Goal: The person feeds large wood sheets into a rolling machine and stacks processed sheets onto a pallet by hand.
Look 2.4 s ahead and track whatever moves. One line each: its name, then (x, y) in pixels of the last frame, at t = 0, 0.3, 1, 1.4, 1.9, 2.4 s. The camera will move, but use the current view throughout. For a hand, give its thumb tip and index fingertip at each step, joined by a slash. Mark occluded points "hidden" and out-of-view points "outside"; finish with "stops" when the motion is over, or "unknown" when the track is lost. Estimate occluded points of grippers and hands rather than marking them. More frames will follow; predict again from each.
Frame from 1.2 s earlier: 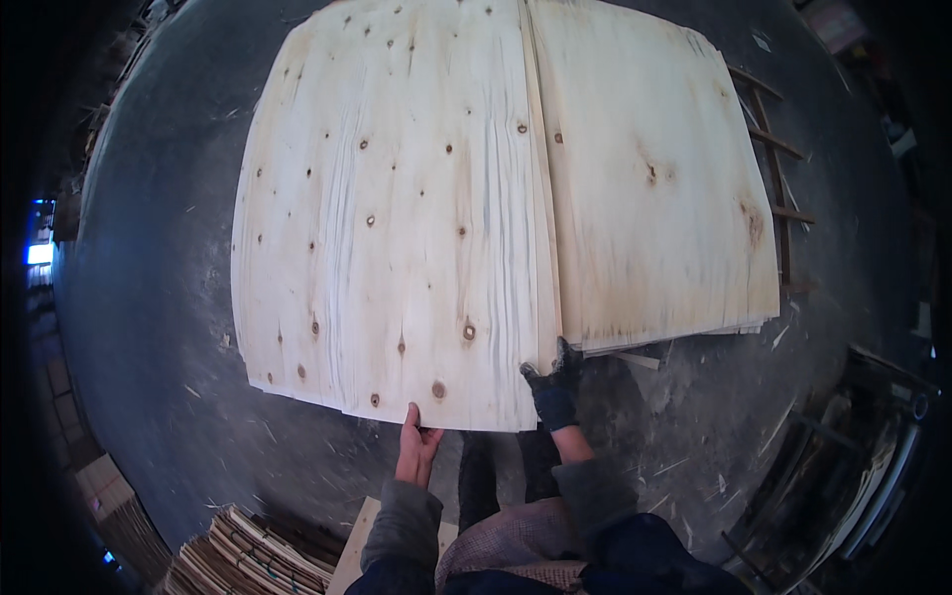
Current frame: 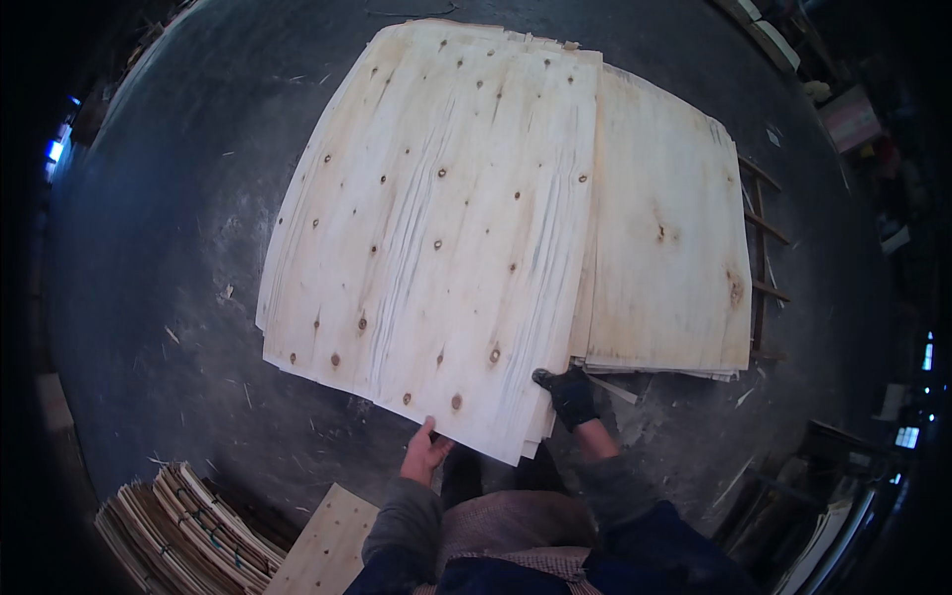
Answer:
bunch of knotty pale veneer sheets: (469, 245) (466, 246) (477, 247) (477, 251) (477, 249) (468, 267)
left hand: (428, 418)/(438, 418) (412, 403)/(425, 394) (414, 416)/(414, 409) (417, 411)/(426, 405) (424, 411)/(427, 401) (412, 437)/(416, 429)
right hand: (542, 377)/(539, 373) (513, 379)/(507, 371) (561, 368)/(582, 351) (545, 361)/(568, 337) (533, 357)/(538, 352) (540, 402)/(538, 398)

